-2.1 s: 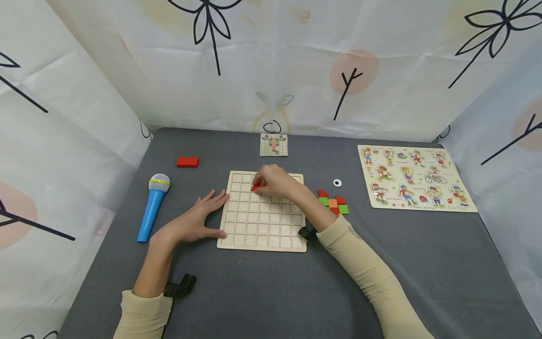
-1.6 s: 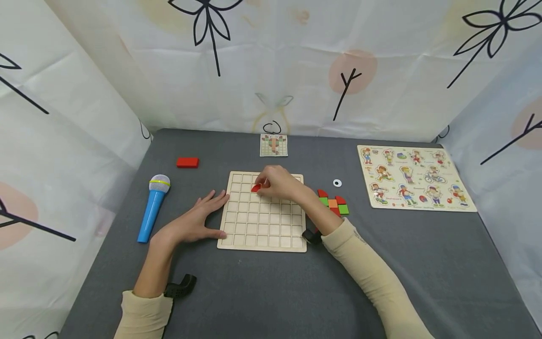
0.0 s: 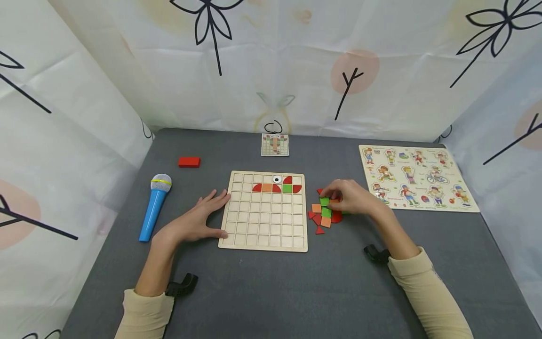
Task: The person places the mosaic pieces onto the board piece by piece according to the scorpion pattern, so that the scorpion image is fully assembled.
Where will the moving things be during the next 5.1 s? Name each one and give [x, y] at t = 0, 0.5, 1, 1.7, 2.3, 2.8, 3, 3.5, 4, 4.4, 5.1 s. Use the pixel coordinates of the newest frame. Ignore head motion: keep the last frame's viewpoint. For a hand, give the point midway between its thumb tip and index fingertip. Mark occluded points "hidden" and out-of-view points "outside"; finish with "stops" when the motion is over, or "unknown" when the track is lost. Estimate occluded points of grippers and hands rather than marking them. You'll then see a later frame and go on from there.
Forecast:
green square mosaic piece: [325, 202] [323, 199] [302, 192] [261, 187] [247, 186] stops
right hand: [324, 202] [323, 201] [301, 195] [259, 188] [244, 186] [244, 188] [246, 187] [267, 187] [299, 192] [317, 193] [320, 195]

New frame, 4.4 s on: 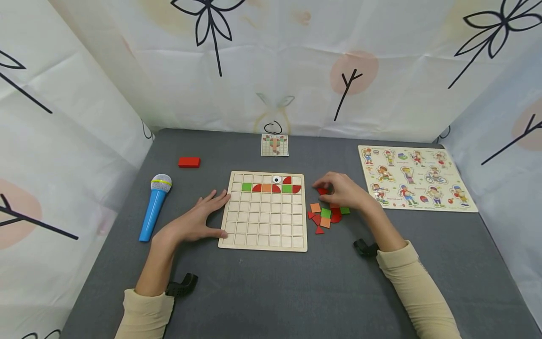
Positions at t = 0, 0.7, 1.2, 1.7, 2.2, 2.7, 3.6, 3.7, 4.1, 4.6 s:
red quarter-circle mosaic piece: [323, 191] [322, 191] [310, 186] [279, 180] [255, 177] [249, 173] [247, 178] stops
right hand: [316, 193] [319, 195] [306, 190] [276, 184] [250, 181] [242, 178] [256, 177] [262, 178] [292, 183] [327, 197]

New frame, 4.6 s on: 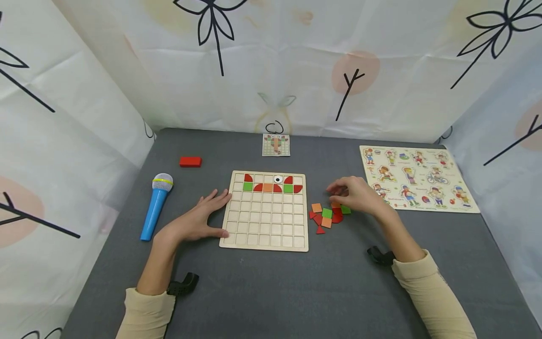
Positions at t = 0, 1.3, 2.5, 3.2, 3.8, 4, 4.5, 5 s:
red quarter-circle mosaic piece: hidden [345, 196] [290, 190] [246, 185] [237, 185] stops
right hand: [329, 197] [342, 200] [287, 194] [244, 183] [234, 182] [234, 183] [235, 186] [246, 188]

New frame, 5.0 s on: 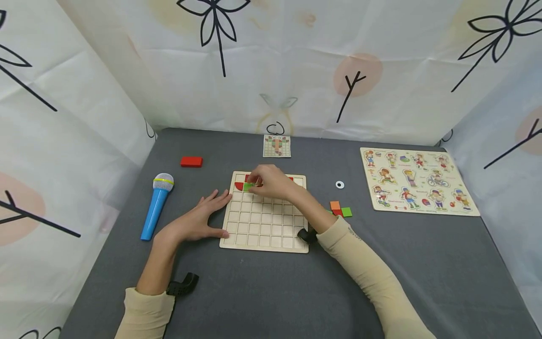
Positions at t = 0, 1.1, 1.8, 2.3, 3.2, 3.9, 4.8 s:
green square mosaic piece: [346, 212] hidden [347, 212] [331, 203] [263, 196] [257, 198] [257, 197]
right hand: [247, 188] [333, 208] [345, 214] [329, 206] [259, 198] [253, 201] [300, 206]

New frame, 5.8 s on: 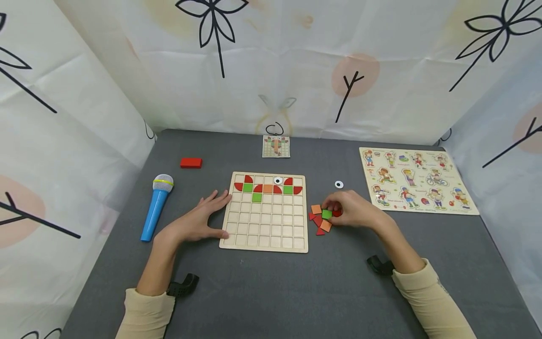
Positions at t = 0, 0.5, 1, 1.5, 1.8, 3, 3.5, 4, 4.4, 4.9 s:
green square mosaic piece: [327, 215] [308, 203] [283, 199] [277, 199] stops
round white eye piece: [339, 185] [339, 185] [339, 185] [339, 185] [339, 185] [339, 185] [339, 183] [324, 184] [303, 184] [276, 181]
right hand: [326, 216] [308, 206] [281, 200] [276, 200] [276, 201] [333, 185] [336, 186] [322, 186] [300, 185] [271, 183]

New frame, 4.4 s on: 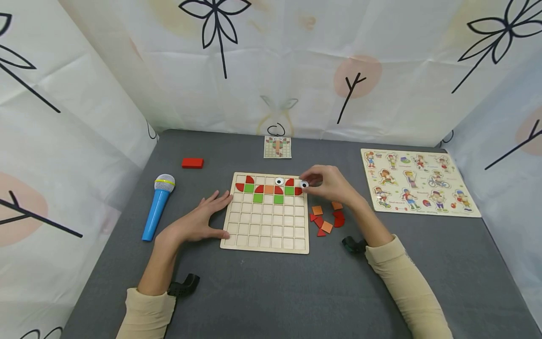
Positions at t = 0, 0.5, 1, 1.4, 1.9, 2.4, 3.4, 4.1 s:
round white eye piece: [304, 185] [277, 182] [261, 179] stops
right hand: [301, 186] [273, 184] [257, 181] [255, 181] [257, 179] [268, 183] [328, 214] [340, 216]

